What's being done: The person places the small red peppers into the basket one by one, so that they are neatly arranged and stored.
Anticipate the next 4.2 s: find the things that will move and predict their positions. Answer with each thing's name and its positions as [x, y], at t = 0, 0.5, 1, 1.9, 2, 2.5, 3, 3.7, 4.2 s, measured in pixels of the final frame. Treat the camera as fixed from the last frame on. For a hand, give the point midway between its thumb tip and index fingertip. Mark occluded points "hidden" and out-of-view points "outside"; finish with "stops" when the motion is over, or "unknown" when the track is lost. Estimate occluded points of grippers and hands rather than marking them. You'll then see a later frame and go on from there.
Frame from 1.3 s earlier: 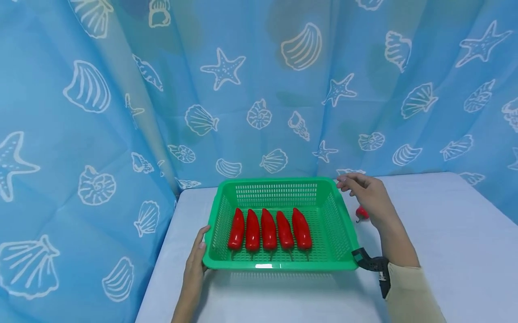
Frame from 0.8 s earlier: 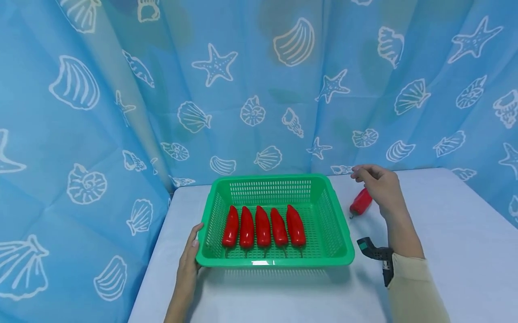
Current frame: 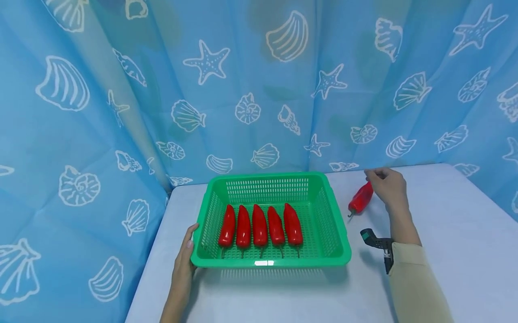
right hand: [367, 170] [371, 176] [372, 184] [362, 190] [362, 190] [364, 192] [366, 185] [361, 178] [356, 173]

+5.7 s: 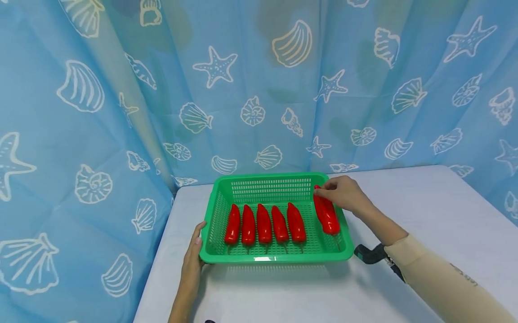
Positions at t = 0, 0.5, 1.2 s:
small red pepper: [326, 213] [317, 217] [310, 222]
right hand: [320, 191] [313, 198] [307, 203]

